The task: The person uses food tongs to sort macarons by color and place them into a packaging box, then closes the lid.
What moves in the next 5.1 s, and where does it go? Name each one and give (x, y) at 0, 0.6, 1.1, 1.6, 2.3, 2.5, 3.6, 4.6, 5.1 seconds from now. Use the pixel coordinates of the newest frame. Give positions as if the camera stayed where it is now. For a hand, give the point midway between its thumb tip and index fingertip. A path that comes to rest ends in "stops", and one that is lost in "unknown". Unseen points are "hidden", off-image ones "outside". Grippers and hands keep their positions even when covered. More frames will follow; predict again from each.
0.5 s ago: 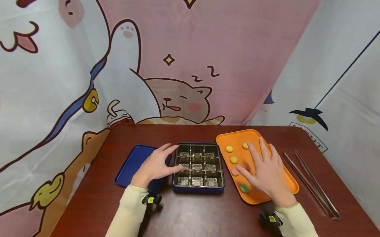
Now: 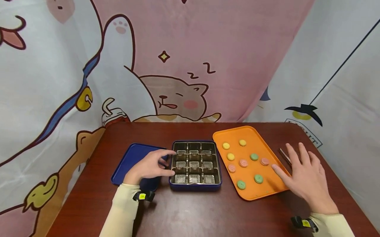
metal food tongs: (286, 159) (286, 159) (300, 176) (296, 176) (296, 168) (292, 167) (281, 176) (279, 174) (259, 169)
pink macaron: (265, 161) (265, 161) (265, 161) (265, 161) (265, 161) (265, 161) (265, 161) (263, 158) (245, 154)
right hand: (285, 155) (313, 171) (313, 185) (317, 185) (319, 177) (316, 178) (303, 189) (302, 189) (287, 184)

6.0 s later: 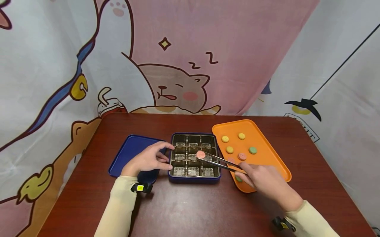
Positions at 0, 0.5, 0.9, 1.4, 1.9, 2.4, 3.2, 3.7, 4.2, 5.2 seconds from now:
metal food tongs: (230, 166) (213, 172) (211, 173) (211, 172) (219, 169) (229, 166) (250, 161) (261, 165) (268, 168) (268, 170)
pink macaron: (201, 155) (183, 165) (180, 167) (179, 171) stops
right hand: (244, 174) (228, 178) (225, 179) (225, 179) (231, 172) (243, 174) (263, 172) (273, 175) (280, 178) (280, 183)

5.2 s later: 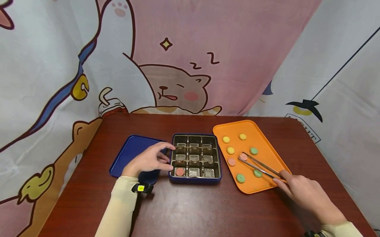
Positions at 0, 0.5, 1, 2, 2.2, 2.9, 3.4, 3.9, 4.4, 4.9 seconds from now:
metal food tongs: (269, 171) (269, 172) (269, 172) (269, 170) (267, 169) (259, 168) (245, 166) (229, 165) (218, 163) (213, 161)
pink macaron: (243, 157) (242, 157) (242, 157) (241, 154) (240, 154) (230, 152) (216, 151) (199, 153) (189, 153) (184, 152)
right hand: (282, 184) (280, 183) (280, 183) (282, 182) (281, 182) (274, 180) (259, 176) (241, 174) (232, 171) (227, 169)

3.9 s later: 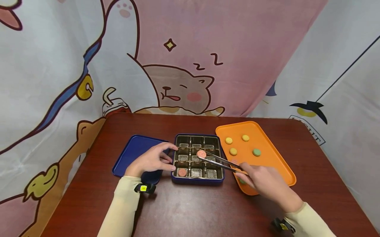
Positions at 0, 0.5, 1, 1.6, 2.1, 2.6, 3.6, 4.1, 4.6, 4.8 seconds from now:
metal food tongs: (232, 166) (221, 164) (215, 162) (212, 161) (209, 162) (210, 162) (237, 156) (253, 161) (262, 166) (263, 170)
pink macaron: (201, 154) (192, 154) (187, 153) (184, 153) (182, 155) (182, 158) stops
right hand: (244, 175) (234, 173) (229, 171) (227, 170) (225, 170) (224, 170) (249, 167) (265, 172) (275, 178) (276, 181)

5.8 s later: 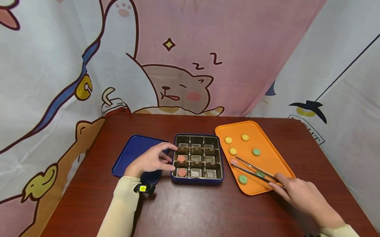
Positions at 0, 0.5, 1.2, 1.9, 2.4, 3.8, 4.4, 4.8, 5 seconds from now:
metal food tongs: (263, 175) (262, 175) (260, 174) (261, 174) (261, 174) (255, 165) (241, 160) (233, 157) (230, 156)
pink macaron: (234, 162) (234, 162) (234, 160) (234, 160) (235, 159) (227, 148) (212, 145) (205, 144) (201, 143)
right hand: (277, 186) (276, 186) (274, 185) (273, 185) (273, 185) (267, 176) (253, 170) (245, 167) (241, 164)

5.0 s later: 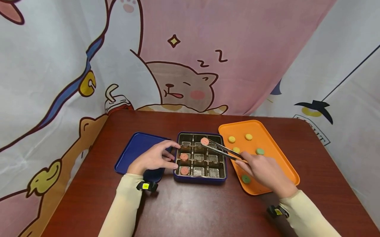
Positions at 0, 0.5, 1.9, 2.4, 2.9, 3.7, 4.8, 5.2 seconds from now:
metal food tongs: (233, 155) (223, 152) (213, 148) (221, 147) (240, 148) (260, 156) (260, 163) (260, 163)
pink macaron: (205, 142) (195, 140) (185, 144) stops
right hand: (245, 164) (236, 160) (227, 156) (235, 156) (254, 160) (274, 168) (274, 174) (273, 174)

